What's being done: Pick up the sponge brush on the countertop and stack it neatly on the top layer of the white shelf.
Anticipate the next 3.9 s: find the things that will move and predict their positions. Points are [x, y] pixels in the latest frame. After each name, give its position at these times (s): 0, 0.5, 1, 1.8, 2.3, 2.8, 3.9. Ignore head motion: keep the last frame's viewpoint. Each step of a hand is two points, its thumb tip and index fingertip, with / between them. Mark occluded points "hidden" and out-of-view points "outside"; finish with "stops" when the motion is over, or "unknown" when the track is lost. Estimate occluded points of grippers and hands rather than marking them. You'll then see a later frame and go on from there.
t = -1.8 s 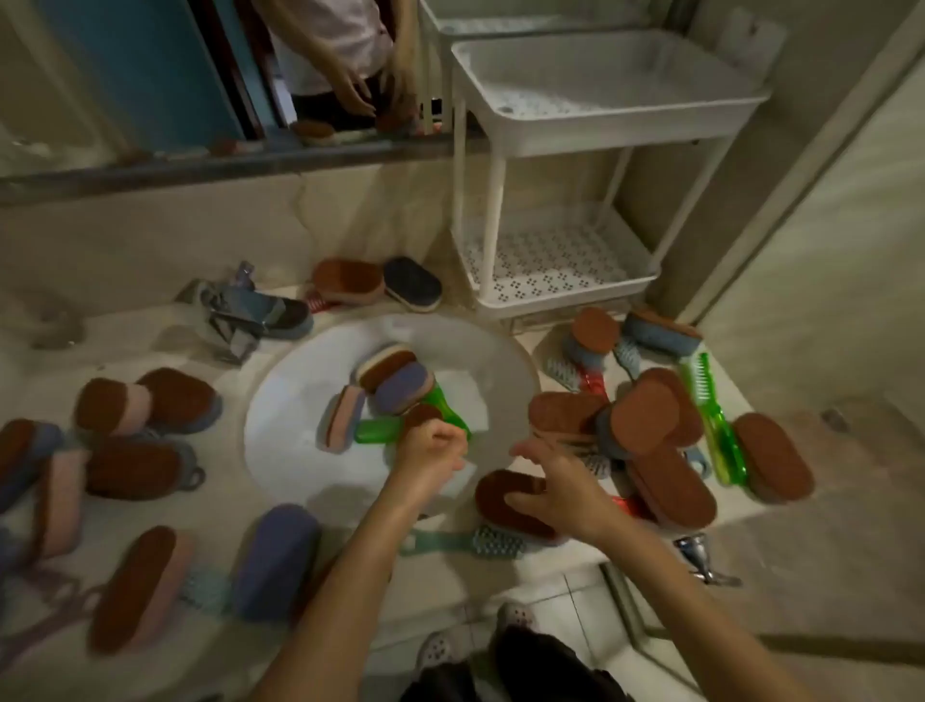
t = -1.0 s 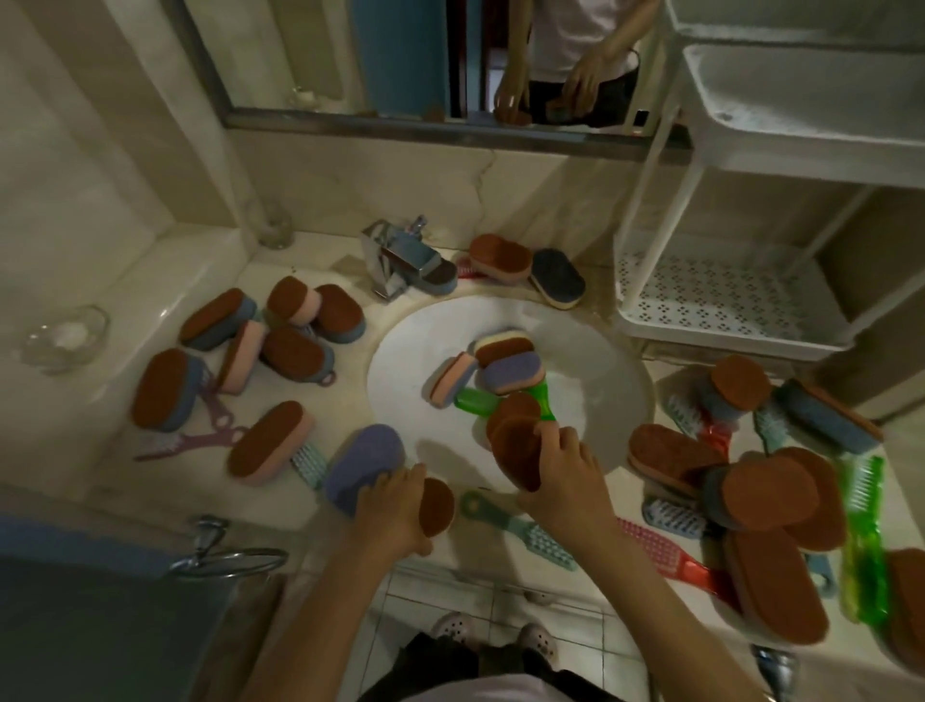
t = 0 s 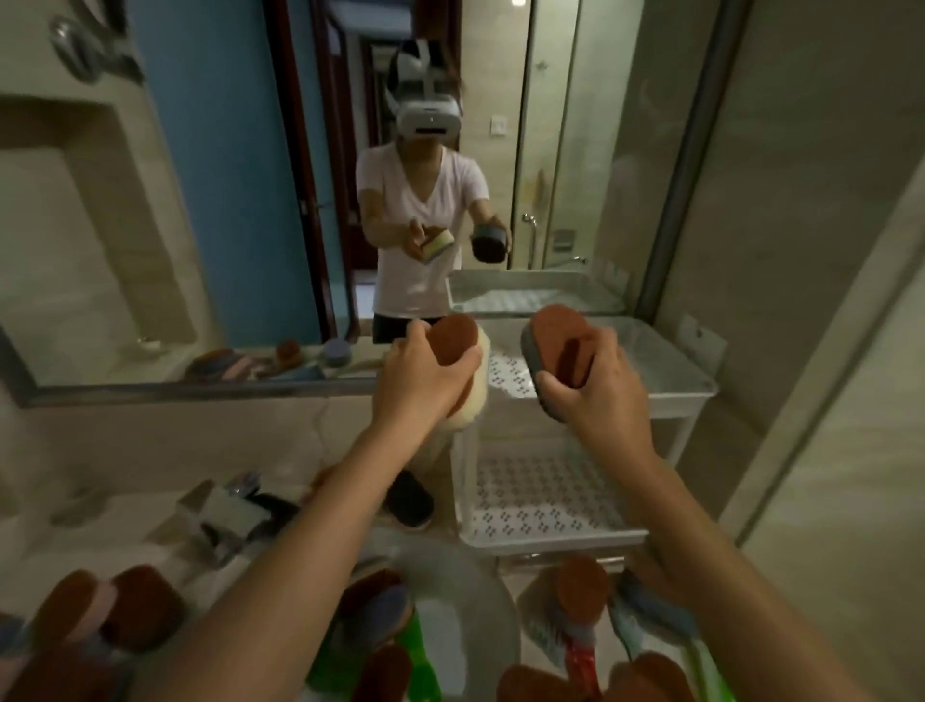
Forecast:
yellow sponge with brown top: [458, 369] [520, 374] [518, 367] [491, 350] stops
blue sponge with brown top: [558, 356] [560, 368] [560, 365] [535, 351] stops
blue sponge with brown top: outside outside outside outside outside outside [641, 672]
left hand: [478, 341]/[436, 327] [514, 324]/[487, 315] [534, 385]/[530, 347] [509, 362]/[500, 331] [465, 358]/[462, 346] [507, 684]/[510, 672] outside/[508, 656]
right hand: [540, 370]/[579, 333] [557, 349]/[564, 356] [555, 362]/[556, 350] [539, 374]/[534, 339] [542, 411]/[533, 372] outside/[605, 661] [617, 697]/[664, 656]

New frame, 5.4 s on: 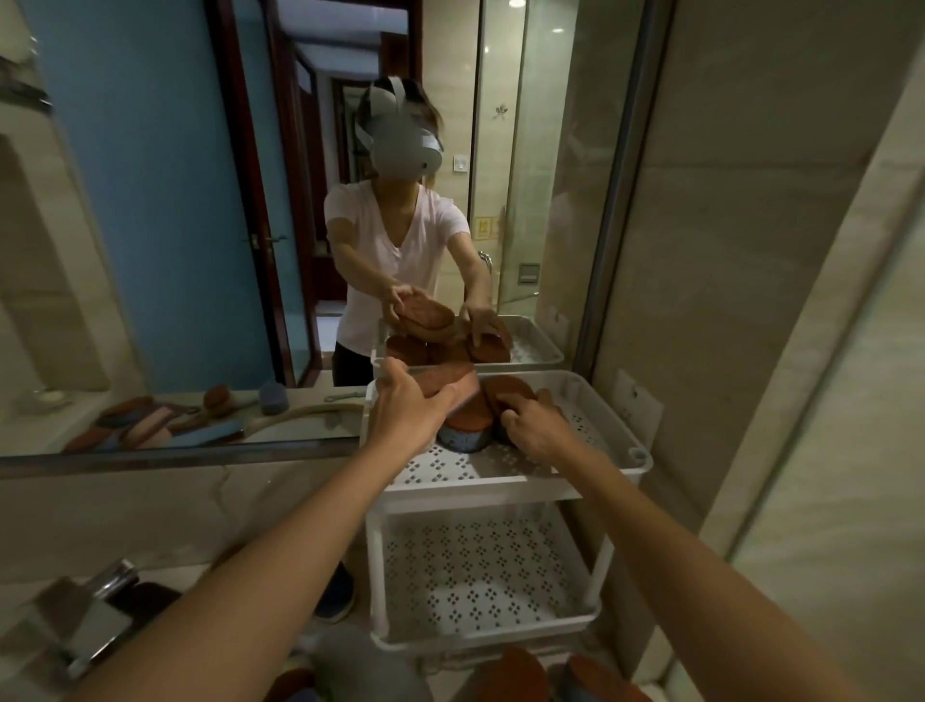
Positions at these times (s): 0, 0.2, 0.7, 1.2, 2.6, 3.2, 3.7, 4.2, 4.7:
pink sponge with brown top: [442, 385] [452, 367] [529, 379] [548, 395] [565, 407] stops
blue sponge with brown top: [515, 677] [515, 677] [515, 677] [515, 677] [515, 677] [515, 677] [516, 688] [525, 653] [493, 446]
yellow sponge with brown top: outside outside outside outside outside outside outside outside [603, 498]
left hand: [451, 381]/[407, 366] [470, 370]/[416, 352] [509, 393]/[513, 336] [504, 426]/[507, 395] [481, 562]/[492, 548] outside outside/[514, 650] outside/[504, 641] [483, 512]/[444, 393]
right hand: [506, 409]/[498, 394] [504, 406]/[495, 404] [532, 357]/[522, 368] [525, 369]/[528, 369] [547, 641]/[537, 600] outside outside outside/[633, 686] [565, 521]/[621, 442]

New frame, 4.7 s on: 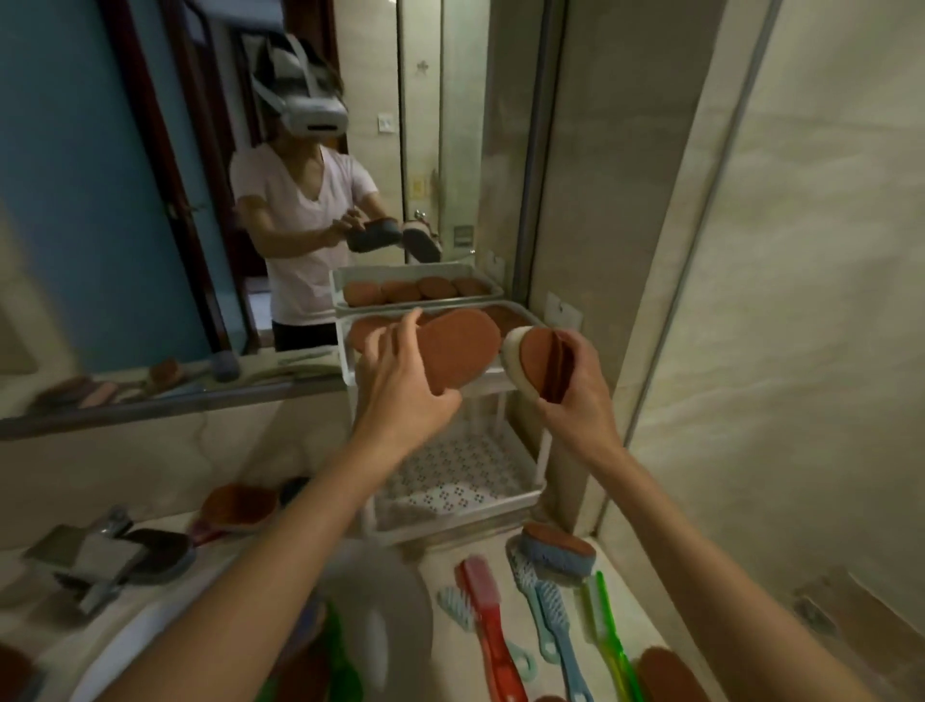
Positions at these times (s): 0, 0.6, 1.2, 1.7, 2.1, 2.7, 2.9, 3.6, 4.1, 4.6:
blue sponge with brown top: [455, 349] [434, 365] [430, 368] [436, 369] [425, 368] stops
yellow sponge with brown top: [539, 363] [494, 340] [495, 359] [502, 361] [515, 356] stops
pink sponge with brown top: outside outside outside outside outside outside [537, 698] [540, 644] [477, 452] [367, 294]
pink sponge with brown top: [671, 677] [671, 677] [671, 677] [671, 677] [671, 677] [671, 677] [671, 677] [677, 692] [555, 453] [443, 284]
left hand: [454, 383]/[416, 298] [418, 373]/[427, 344] [449, 380]/[431, 352] [458, 391]/[443, 357] [447, 491]/[446, 461] [479, 701]/[477, 669] outside/[528, 685] [542, 645]/[518, 639] [484, 464]/[461, 448] [351, 273]/[321, 269]
right hand: [514, 388]/[549, 328] [503, 364]/[482, 313] [497, 389]/[491, 344] [494, 397]/[476, 355] [500, 520]/[499, 477] outside/[563, 656] [523, 666]/[554, 642] outside/[693, 671] [536, 480]/[570, 450] [423, 283]/[459, 276]

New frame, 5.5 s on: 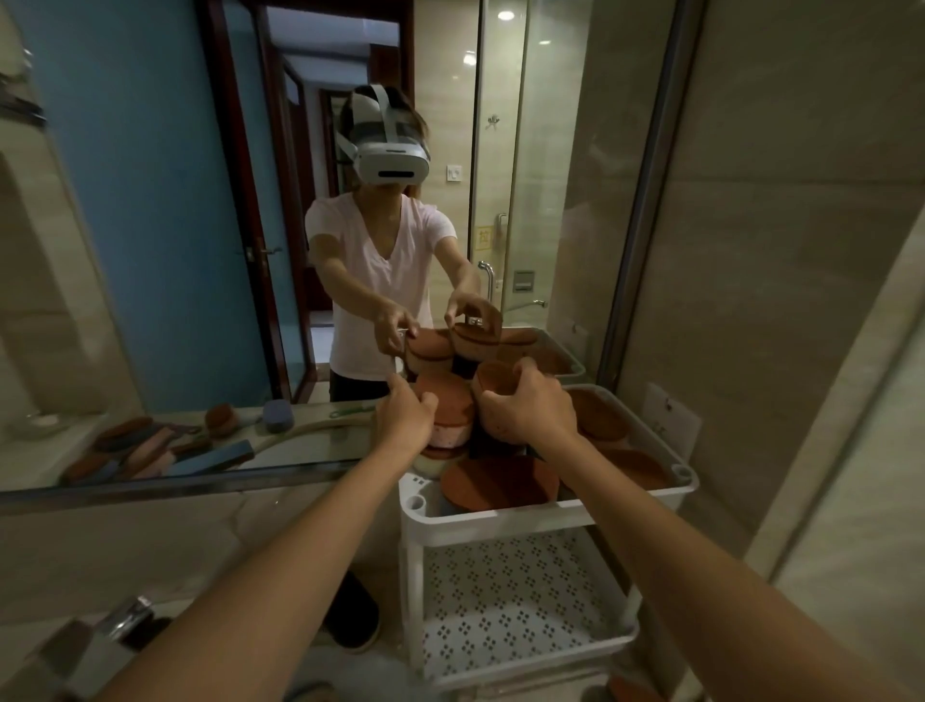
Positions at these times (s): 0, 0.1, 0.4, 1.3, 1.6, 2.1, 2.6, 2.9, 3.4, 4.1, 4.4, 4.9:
blue sponge with brown top: outside outside outside outside outside outside [592, 699] outside outside outside [391, 654] [583, 389]
blue sponge with purple and brown faces: outside outside outside outside outside outside outside outside outside outside [263, 682] [476, 391]
left hand: [424, 393]/[403, 387] [422, 395]/[407, 395] [422, 395]/[424, 370] [418, 390]/[421, 375] [463, 427]/[476, 421] outside outside outside outside outside [299, 650]/[261, 607] [483, 329]/[480, 368]
right hand: [480, 388]/[517, 367] [477, 384]/[508, 365] [474, 386]/[489, 373] [491, 389]/[486, 378] [542, 478]/[529, 447] outside outside/[611, 683] outside outside outside [382, 695]/[435, 669] [572, 392]/[601, 361]

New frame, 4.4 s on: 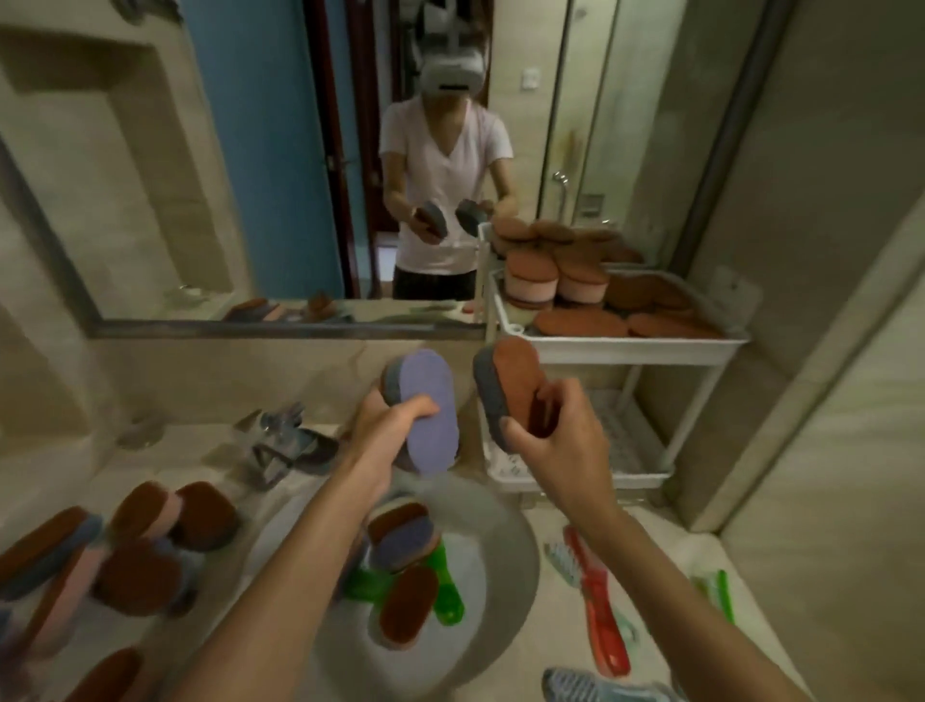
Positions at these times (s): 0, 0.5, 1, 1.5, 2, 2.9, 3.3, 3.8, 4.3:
blue sponge with brown top: [510, 391] [660, 247] [622, 264] [614, 263] [620, 275] stops
blue sponge with purple and brown faces: [422, 410] [574, 240] [577, 231] [576, 242] [593, 216] [667, 265] [661, 271] stops
left hand: [445, 393]/[407, 384] [581, 192]/[570, 234] [574, 197]/[581, 223] [576, 211]/[575, 234] [602, 169]/[544, 195] [604, 273]/[604, 257] [607, 273]/[603, 259] [517, 250]/[523, 251] [362, 440]/[367, 433]
right hand: [500, 420]/[536, 407] [647, 251]/[675, 232] [611, 258]/[614, 256] [610, 266]/[609, 273] [621, 245]/[629, 199] [654, 268]/[660, 246] [648, 284]/[651, 259] [569, 280]/[555, 271] [426, 474]/[424, 455]

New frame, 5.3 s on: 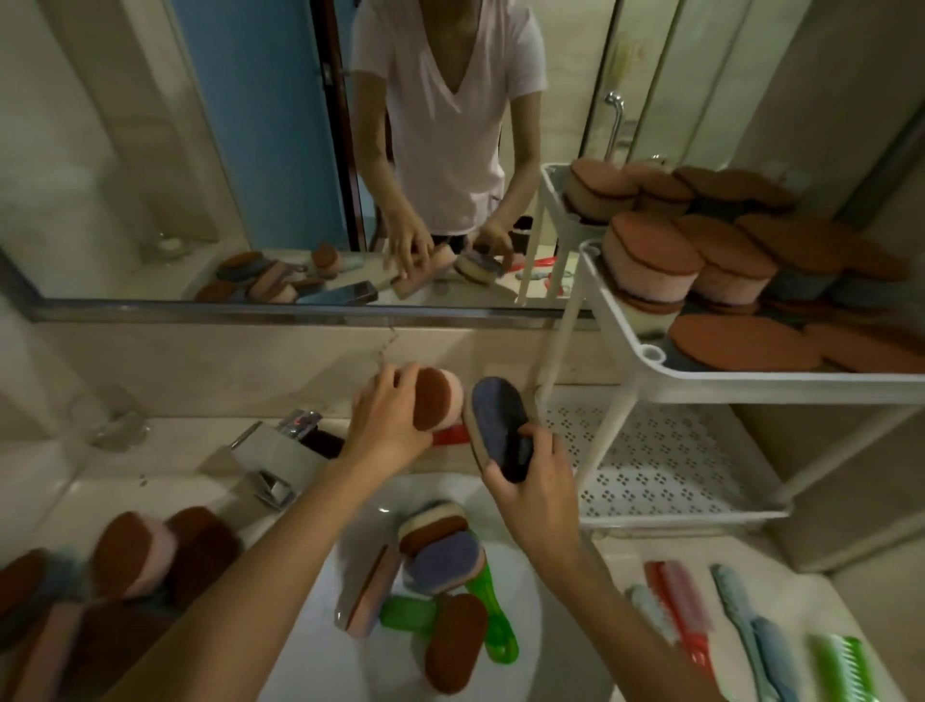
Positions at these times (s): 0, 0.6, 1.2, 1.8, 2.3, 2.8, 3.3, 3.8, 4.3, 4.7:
pink sponge with brown top: [434, 400] [719, 247] [772, 320] [766, 298] [776, 326] [758, 328] [763, 327] [756, 330] [756, 330] hidden
yellow sponge with dark blue and brown faces: [499, 427] [889, 271] [813, 303] [827, 272] [802, 323] [795, 321] [787, 320] [819, 313] [819, 313] hidden
left hand: [434, 427]/[420, 360] [725, 303]/[708, 151] [784, 353]/[769, 265] [783, 336]/[762, 241] [789, 355]/[775, 270] [762, 372]/[716, 270] [761, 364]/[723, 271] [775, 313]/[740, 250] [409, 603]/[417, 627] [381, 612]/[358, 580]
right hand: [486, 462]/[518, 433] outside [853, 349]/[824, 231] [890, 307]/[876, 221] [867, 358]/[835, 282] [860, 344]/[836, 282] [887, 339]/[844, 280] [883, 374]/[842, 304] [483, 622]/[469, 599] [444, 641]/[494, 624]

